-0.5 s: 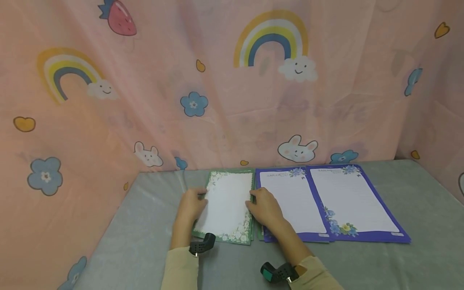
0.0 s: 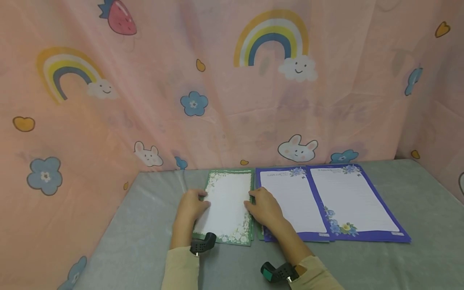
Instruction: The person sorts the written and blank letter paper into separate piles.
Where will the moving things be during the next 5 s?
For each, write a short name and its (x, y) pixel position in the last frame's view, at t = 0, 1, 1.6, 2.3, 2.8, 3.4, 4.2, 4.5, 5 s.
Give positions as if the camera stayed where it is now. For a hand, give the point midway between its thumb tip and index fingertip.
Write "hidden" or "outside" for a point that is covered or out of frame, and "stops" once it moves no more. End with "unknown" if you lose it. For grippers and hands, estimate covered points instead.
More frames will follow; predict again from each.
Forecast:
left hand: (215, 197) (220, 188) (256, 194) (269, 197) (271, 200) (271, 203) (270, 201) stops
right hand: (253, 197) (253, 194) (275, 196) (307, 198) (313, 195) (315, 195) (317, 193) stops

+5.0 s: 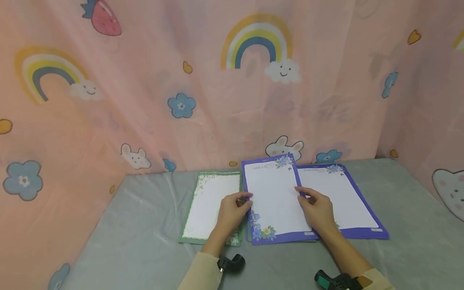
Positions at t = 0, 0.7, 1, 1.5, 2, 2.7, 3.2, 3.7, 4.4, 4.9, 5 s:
blue-bordered letter paper: (276, 199) (281, 193) (289, 188) (310, 179) (325, 180) (339, 186) (341, 196) (340, 202) (337, 206) stops
left hand: (259, 198) (262, 190) (268, 183) (285, 176) (300, 173) (317, 188) (321, 205) (320, 209) stops
right hand: (304, 191) (310, 180) (319, 177) (341, 169) (357, 166) (372, 173) (372, 182) (366, 189) (362, 193) stops

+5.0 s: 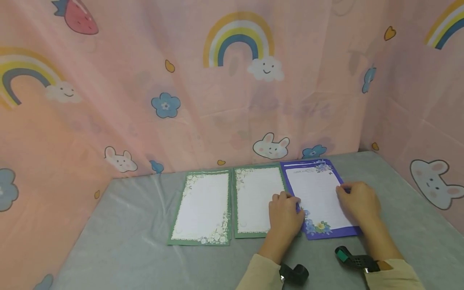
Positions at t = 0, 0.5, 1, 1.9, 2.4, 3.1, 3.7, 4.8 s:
left hand: (306, 204) (306, 204) (297, 192) (247, 195) stops
right hand: (346, 187) (344, 190) (307, 188) (289, 193) stops

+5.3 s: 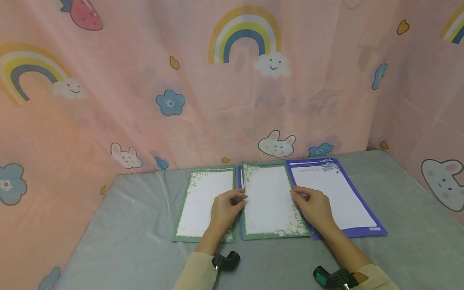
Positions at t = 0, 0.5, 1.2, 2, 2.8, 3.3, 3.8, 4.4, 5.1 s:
green-bordered letter paper: (271, 200) (272, 199) (269, 195) (267, 195) (238, 181) (216, 183) (213, 191) (209, 198) (208, 203)
left hand: (253, 199) (253, 198) (251, 191) (245, 183) (217, 174) (199, 177) (197, 182) (195, 187) (195, 192)
right hand: (298, 191) (298, 191) (298, 187) (297, 177) (270, 172) (246, 175) (243, 184) (240, 190) (239, 200)

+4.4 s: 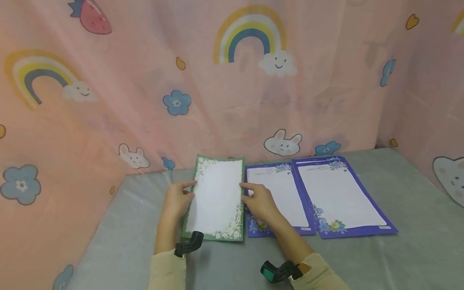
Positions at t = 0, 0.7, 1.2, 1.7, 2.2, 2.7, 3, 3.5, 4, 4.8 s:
left hand: (201, 187) (202, 192) (204, 194) (204, 195) (204, 195) (204, 191) (222, 186) (250, 192) (255, 195) (256, 196)
right hand: (247, 189) (245, 199) (246, 200) (245, 200) (244, 199) (247, 190) (257, 187) (289, 184) (305, 186) (306, 190)

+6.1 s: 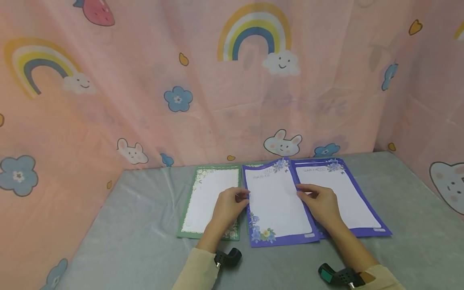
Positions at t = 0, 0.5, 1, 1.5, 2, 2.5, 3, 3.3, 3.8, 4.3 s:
blue-bordered letter paper: (278, 202) (278, 197) (280, 194) (280, 190) (288, 180) (312, 171) (328, 172) (334, 172) (340, 177) (340, 188)
left hand: (256, 196) (256, 192) (258, 191) (256, 185) (264, 175) (286, 164) (300, 171) (306, 173) (315, 181) (315, 192)
right hand: (304, 188) (306, 184) (310, 181) (311, 179) (328, 171) (351, 161) (365, 158) (371, 159) (377, 164) (373, 173)

